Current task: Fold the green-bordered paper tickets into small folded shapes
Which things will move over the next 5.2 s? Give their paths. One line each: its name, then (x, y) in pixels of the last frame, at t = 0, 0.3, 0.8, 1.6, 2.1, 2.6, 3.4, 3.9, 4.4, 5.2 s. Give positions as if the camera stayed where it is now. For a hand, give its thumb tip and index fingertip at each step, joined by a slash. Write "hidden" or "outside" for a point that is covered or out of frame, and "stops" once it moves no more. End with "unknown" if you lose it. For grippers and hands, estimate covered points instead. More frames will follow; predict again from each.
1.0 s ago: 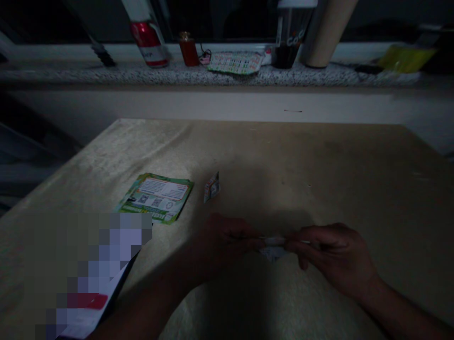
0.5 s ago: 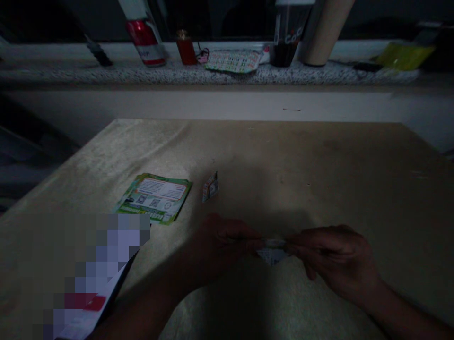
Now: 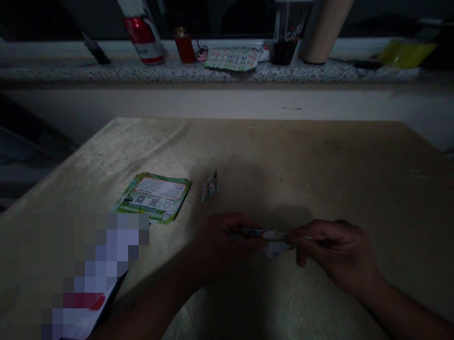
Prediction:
folded printed paper ticket: (275, 242) (275, 243) (280, 243) (278, 259) (274, 236) (274, 238) (275, 240) (275, 244) (274, 248) (266, 231)
left hand: (263, 244)/(263, 238) (267, 242)/(262, 239) (259, 250)/(270, 239) (277, 255)/(266, 256) (271, 243)/(268, 263) (270, 240)/(271, 253) (274, 246)/(269, 252) (276, 245)/(269, 251) (276, 245)/(266, 254) (266, 230)/(262, 241)
right hand: (287, 239)/(290, 247) (283, 237)/(289, 244) (288, 232)/(289, 231) (280, 250)/(299, 275) (278, 247)/(298, 256) (280, 244)/(289, 253) (279, 244)/(282, 249) (281, 241)/(287, 248) (281, 239)/(284, 244) (288, 233)/(288, 238)

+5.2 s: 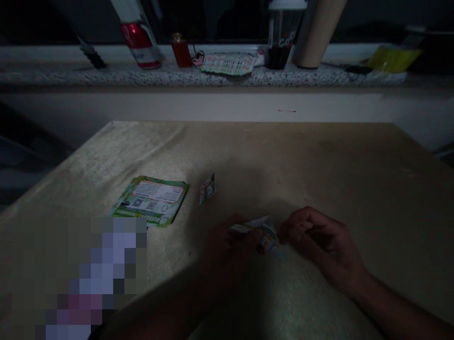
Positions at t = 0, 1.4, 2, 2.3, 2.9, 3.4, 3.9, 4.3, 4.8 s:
folded printed paper ticket: (263, 232) (253, 241) (258, 235) (258, 233) (268, 229) (273, 229) stops
left hand: (263, 231)/(259, 242) (265, 243)/(268, 242) (273, 249)/(259, 253) (275, 247)/(258, 254) (272, 240)/(269, 247) (255, 225)/(256, 239) (263, 232)/(262, 232) (266, 238)/(264, 225) (255, 228)/(245, 206)
right hand: (285, 233)/(285, 238) (281, 244)/(279, 242) (279, 251)/(291, 270) (277, 248)/(294, 271) (286, 247)/(295, 275) (293, 245)/(300, 268) (289, 239)/(297, 262) (286, 245)/(299, 270) (287, 243)/(300, 267)

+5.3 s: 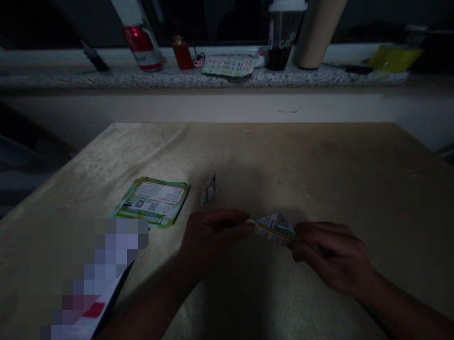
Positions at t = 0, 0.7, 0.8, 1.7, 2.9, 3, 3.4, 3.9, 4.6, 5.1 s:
folded printed paper ticket: (275, 229) (272, 235) (272, 237) (274, 241) (275, 223) (275, 223) (272, 228) stops
left hand: (252, 229)/(248, 221) (250, 233)/(242, 251) (251, 236)/(239, 254) (257, 245)/(243, 273) (247, 230)/(249, 210) (247, 232)/(252, 218) (255, 242)/(261, 231) (259, 242)/(263, 228) (260, 247)/(265, 225) (259, 247)/(265, 226)
right hand: (292, 245)/(299, 260) (291, 246)/(305, 271) (291, 247)/(306, 273) (294, 245)/(303, 268) (294, 230)/(295, 252) (294, 229)/(295, 252) (290, 236)/(296, 261) (278, 249)/(294, 261) (279, 246)/(297, 261) (278, 246)/(297, 258)

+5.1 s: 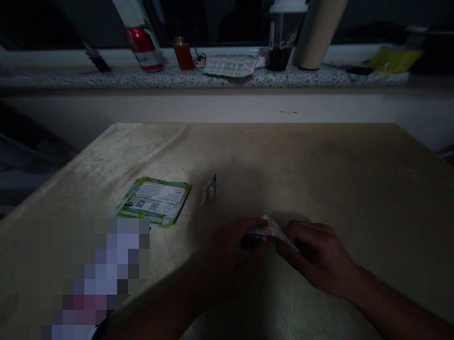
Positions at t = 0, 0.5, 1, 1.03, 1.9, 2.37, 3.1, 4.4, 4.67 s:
folded printed paper ticket: (271, 230) (273, 227) (269, 244) (269, 244) (286, 249) (298, 259) (301, 265) (298, 276) (287, 260)
left hand: (260, 247)/(265, 225) (259, 249)/(265, 219) (260, 223)/(266, 225) (261, 224)/(266, 227) (269, 236)/(270, 233) (280, 263)/(281, 249) (285, 273)/(284, 257) (280, 276)/(307, 253) (270, 271)/(289, 256)
right hand: (278, 246)/(297, 258) (282, 235)/(294, 248) (281, 248)/(286, 254) (281, 248)/(286, 254) (283, 243)/(284, 228) (280, 252)/(284, 219) (284, 261)/(288, 245) (280, 273)/(276, 243) (280, 258)/(280, 225)

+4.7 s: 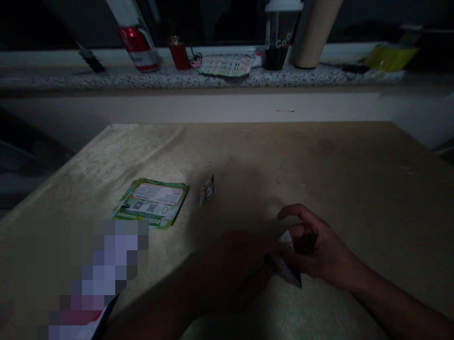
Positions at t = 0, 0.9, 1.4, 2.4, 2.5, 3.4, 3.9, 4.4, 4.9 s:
folded printed paper ticket: (286, 259) (273, 243) (274, 237) (273, 235) (273, 237) (271, 246) (269, 236) (265, 240) (264, 235)
left hand: (269, 271)/(287, 255) (261, 255)/(270, 255) (264, 245)/(265, 241) (263, 236)/(251, 234) (266, 239)/(258, 229) (269, 241)/(269, 243) (262, 232)/(259, 234) (266, 240)/(264, 241) (263, 233)/(260, 245)
right hand: (278, 257)/(278, 224) (289, 256)/(283, 257) (289, 249)/(284, 251) (287, 239)/(290, 241) (286, 241)/(290, 243) (274, 250)/(274, 247) (270, 257)/(267, 233) (271, 255)/(270, 248) (279, 244)/(277, 231)

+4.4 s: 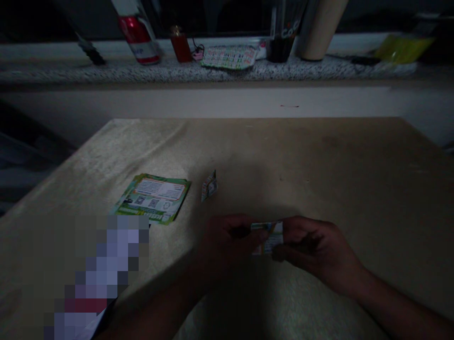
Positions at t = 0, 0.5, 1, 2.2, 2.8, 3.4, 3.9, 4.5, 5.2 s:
folded printed paper ticket: (267, 237) (267, 232) (274, 239) (281, 265) (282, 265) (280, 264) (276, 258) (275, 253) (273, 232)
left hand: (269, 237)/(266, 237) (266, 230)/(263, 241) (272, 242)/(273, 247) (281, 258)/(276, 269) (281, 261)/(274, 265) (282, 259)/(271, 266) (275, 248)/(269, 258) (269, 246)/(269, 260) (270, 242)/(268, 247)
right hand: (274, 252)/(273, 245) (282, 241)/(280, 228) (280, 243)/(279, 246) (278, 250)/(284, 258) (280, 245)/(283, 257) (281, 242)/(280, 252) (280, 242)/(278, 249) (284, 241)/(281, 247) (283, 242)/(289, 249)

